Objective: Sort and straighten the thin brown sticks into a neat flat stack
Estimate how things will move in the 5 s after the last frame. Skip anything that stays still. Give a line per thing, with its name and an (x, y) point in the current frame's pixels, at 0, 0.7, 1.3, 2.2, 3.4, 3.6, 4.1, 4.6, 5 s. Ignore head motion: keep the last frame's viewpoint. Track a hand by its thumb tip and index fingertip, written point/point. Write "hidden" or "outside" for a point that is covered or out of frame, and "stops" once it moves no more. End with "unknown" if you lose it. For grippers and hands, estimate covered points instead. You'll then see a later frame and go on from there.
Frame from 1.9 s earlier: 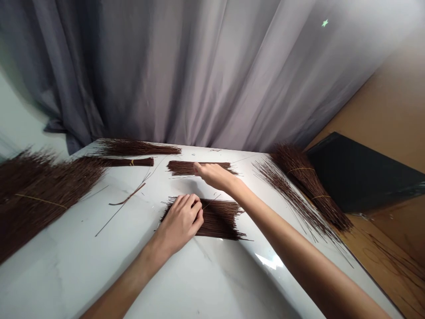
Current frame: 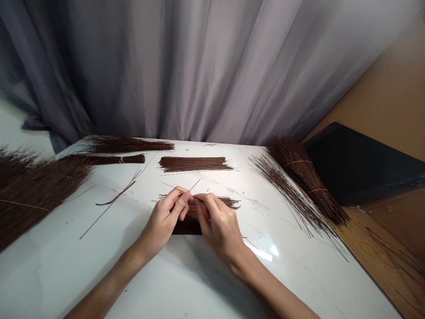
thin brown stick: (194, 198) (190, 196) (191, 197) (192, 198) (189, 198) (190, 199) (193, 205) (196, 208) (196, 209)
thin brown stick: (188, 192) (185, 194) (189, 197) (189, 197) (185, 193) (186, 194) (200, 206) (219, 205) (203, 204)
left hand: (189, 193)/(190, 203) (189, 191)/(188, 199) (192, 194)/(190, 200) (192, 195)/(189, 204) (188, 192)/(186, 203) (188, 192)/(186, 204) (192, 205)/(188, 219) (198, 204)/(191, 216) (194, 202)/(192, 214)
right hand: (200, 202)/(195, 202) (201, 201)/(198, 202) (197, 203)/(195, 203) (195, 203)/(193, 205) (196, 205)/(191, 208) (196, 204)/(195, 213) (200, 206)/(200, 213) (205, 211)/(207, 218) (202, 210)/(199, 217)

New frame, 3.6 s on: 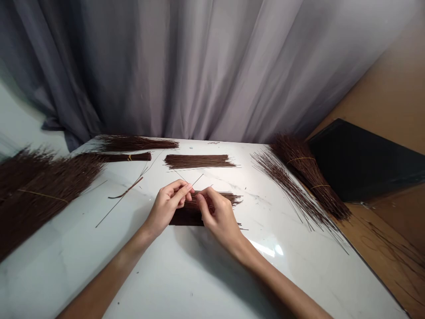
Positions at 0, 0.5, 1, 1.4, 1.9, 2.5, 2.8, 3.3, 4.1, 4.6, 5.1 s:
thin brown stick: (194, 192) (197, 197) (199, 200) (200, 201) (198, 207) (200, 213) (198, 202) (203, 200) (195, 200) (193, 203) (194, 205)
thin brown stick: (191, 188) (204, 198) (221, 198) (206, 197) (216, 202) (212, 207) (211, 201) (213, 198) (218, 195) (219, 204) hidden
left hand: (193, 186)/(190, 197) (197, 197)/(192, 209) (201, 197)/(195, 208) (198, 194)/(196, 206) (200, 202)/(195, 212) (203, 215)/(198, 225) (197, 195)/(194, 206) (202, 197)/(197, 205) (200, 201)/(195, 207) (204, 212)/(203, 212) (204, 214)/(202, 215)
right hand: (200, 197)/(199, 205) (203, 197)/(204, 205) (208, 203)/(210, 210) (205, 202)/(203, 209) (208, 206)/(204, 211) (208, 206)/(206, 211) (205, 206)/(200, 208) (208, 202)/(206, 205) (217, 193)/(215, 199) (206, 204)/(187, 195) (208, 201)/(191, 191)

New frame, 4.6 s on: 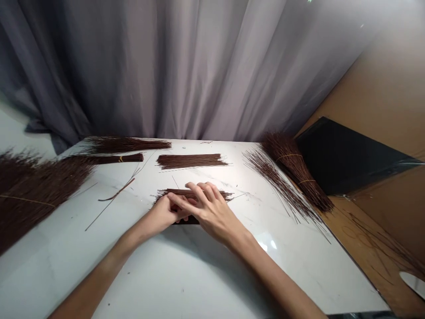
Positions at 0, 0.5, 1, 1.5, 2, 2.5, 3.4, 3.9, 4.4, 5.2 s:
thin brown stick: (185, 202) (186, 204) (185, 212) (184, 222) (184, 233) (186, 236) (189, 193) (276, 177) hidden hidden
thin brown stick: (209, 202) hidden hidden hidden (200, 185) (197, 188) (190, 192) (277, 177) hidden hidden
left hand: (195, 210)/(195, 210) (195, 212)/(194, 214) (190, 202)/(187, 208) (191, 200)/(187, 205) (195, 199)/(189, 207) (198, 202)/(193, 214) (185, 186)/(188, 190) (189, 202)/(194, 204) (188, 200)/(190, 204) (186, 195)/(188, 201)
right hand: (197, 202)/(178, 194) (199, 200)/(182, 190) (209, 193)/(204, 195) (204, 189)/(200, 180) (201, 187)/(203, 200) (199, 186)/(198, 196) (192, 196)/(192, 198) (272, 169)/(271, 170) (274, 172)/(278, 171) (229, 175)/(225, 172)

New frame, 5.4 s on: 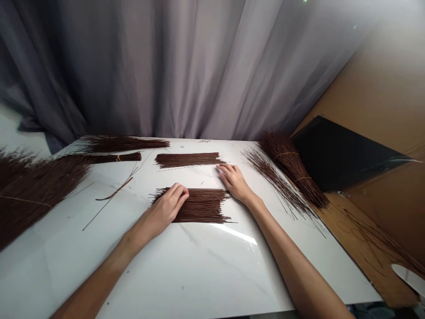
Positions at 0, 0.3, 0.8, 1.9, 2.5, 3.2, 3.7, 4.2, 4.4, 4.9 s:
thin brown stick: hidden hidden hidden hidden (189, 169) (196, 167) (199, 167) (208, 167) (208, 168) (197, 179)
left hand: (186, 194)/(186, 201) (184, 192)/(187, 198) (184, 193)/(187, 198) (185, 194)/(187, 200) (179, 189)/(181, 193) (167, 178)/(168, 183) (169, 176)/(170, 182) (176, 180)/(180, 181) (178, 184)/(184, 180) (180, 187)/(185, 187)
right hand: (221, 173)/(216, 167) (221, 171)/(217, 166) (220, 171)/(216, 166) (219, 172)/(218, 165) (219, 172)/(218, 164) (230, 164)/(226, 161) (232, 160)/(227, 172) (250, 152)/(242, 168) (245, 155)/(237, 167) (274, 154)/(232, 144)

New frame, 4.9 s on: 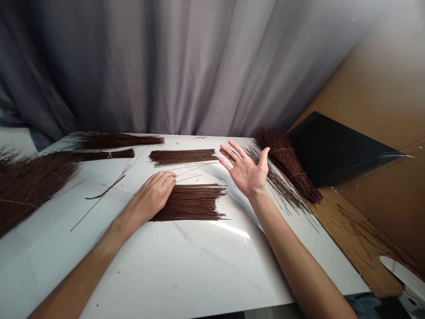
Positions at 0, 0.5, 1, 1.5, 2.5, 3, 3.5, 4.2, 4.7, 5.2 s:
thin brown stick: (188, 172) (188, 172) (188, 172) (180, 175) (180, 181) (182, 187) (179, 182) stops
thin brown stick: (193, 177) (193, 177) (193, 177) (193, 177) (197, 172) (206, 171) (207, 181) (182, 187) stops
left hand: (174, 185)/(180, 184) (209, 218)/(217, 219) (201, 216)/(210, 217) (175, 188)/(181, 184) (177, 188)/(181, 184) (179, 190)/(180, 198) (178, 184)/(182, 191) stops
right hand: (269, 150)/(227, 140) (249, 153)/(204, 151) (233, 153)/(214, 161) (196, 166)/(196, 168) (199, 173)/(202, 174) (207, 170)/(206, 174) (212, 186)/(208, 187) (201, 197)/(197, 202) stops

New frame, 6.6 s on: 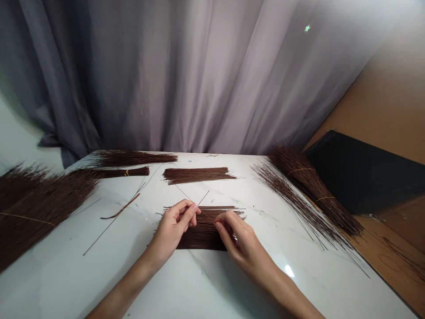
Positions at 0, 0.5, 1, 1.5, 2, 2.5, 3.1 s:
thin brown stick: (197, 207) (201, 208) (221, 238) (221, 237) (196, 237) (199, 235) hidden
thin brown stick: (202, 210) (205, 212) (220, 227) (221, 231) (208, 224) (209, 225) (214, 225)
left hand: (198, 204)/(200, 215) (200, 205)/(202, 218) (223, 246)/(216, 264) (220, 241)/(215, 257) (209, 218)/(210, 234) (209, 218)/(207, 233) (214, 223)/(212, 227)
right hand: (220, 225)/(218, 231) (221, 219)/(222, 231) (224, 218)/(223, 226) (225, 221)/(224, 227) (226, 227)/(226, 234) (228, 235)/(226, 244) (228, 233)/(228, 238)

